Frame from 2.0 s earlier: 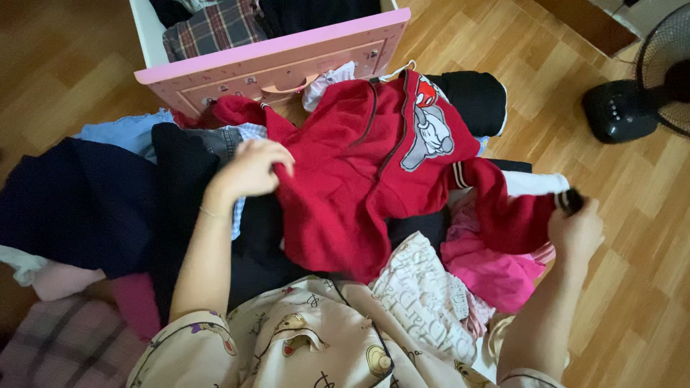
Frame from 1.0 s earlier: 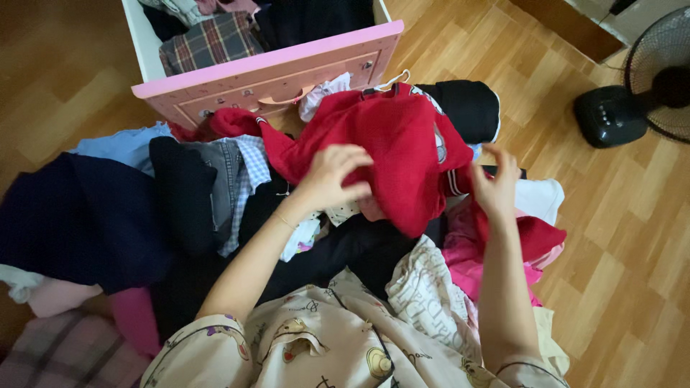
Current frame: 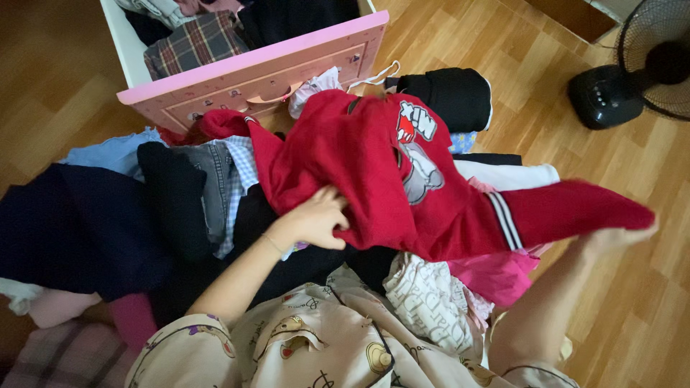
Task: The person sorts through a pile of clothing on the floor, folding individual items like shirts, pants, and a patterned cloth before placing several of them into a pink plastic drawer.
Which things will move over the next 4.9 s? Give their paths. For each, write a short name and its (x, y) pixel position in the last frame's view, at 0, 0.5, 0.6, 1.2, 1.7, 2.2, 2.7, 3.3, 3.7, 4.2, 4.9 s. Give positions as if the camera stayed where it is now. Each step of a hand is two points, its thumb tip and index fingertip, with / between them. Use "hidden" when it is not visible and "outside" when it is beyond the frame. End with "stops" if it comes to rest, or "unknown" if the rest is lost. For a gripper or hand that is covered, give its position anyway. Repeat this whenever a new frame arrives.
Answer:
red zip hoodie with striped cuffs: (372, 172) (364, 164) (364, 164) (363, 169) (354, 161) (371, 165) (376, 169) (381, 174) (373, 174) (367, 176) (397, 165)
left hand: (341, 246)/(338, 232) (309, 146)/(327, 146) (288, 139)/(312, 134) (296, 141)/(279, 127) (264, 108)/(261, 99) (361, 203)/(359, 197) (360, 207)/(366, 196) (324, 176)/(331, 174) (298, 156)/(302, 154) (300, 150)/(279, 145) (382, 171)/(371, 147)
right hand: (642, 202)/(650, 201) (400, 211)/(394, 181) (406, 214)/(405, 179) (431, 208)/(428, 188) (356, 206)/(351, 187) (458, 162)/(448, 152) (418, 150)/(421, 140) (454, 180)/(468, 157) (477, 180)/(474, 175) (443, 225)/(451, 215) (419, 174)/(443, 146)

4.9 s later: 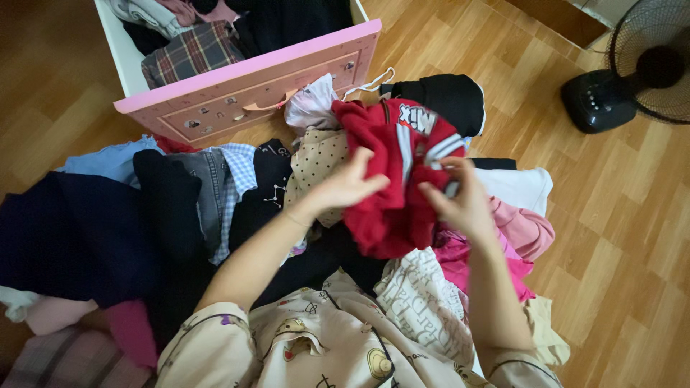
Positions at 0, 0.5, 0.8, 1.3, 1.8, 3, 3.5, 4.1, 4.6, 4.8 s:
red zip hoodie with striped cuffs: (397, 175) (403, 171) (395, 184) (383, 173) (385, 172) (377, 157) (344, 160) (389, 145) (358, 144) (340, 116)
left hand: (381, 181)/(370, 156) (375, 139)/(369, 145) (428, 139)/(404, 125) (337, 106)/(328, 102) (360, 169)/(390, 146) (397, 237)/(392, 202) (341, 199)/(354, 192) (395, 195)/(408, 209) (300, 162)/(298, 148) (297, 135)/(298, 126)
right hand: (418, 185)/(441, 156) (416, 231)/(401, 203) (393, 262)/(376, 245) (398, 267)/(381, 246) (427, 255)/(408, 230) (407, 152)/(419, 119) (377, 149)/(398, 121) (437, 175)/(432, 163) (415, 171)/(420, 121) (401, 114)/(385, 57)

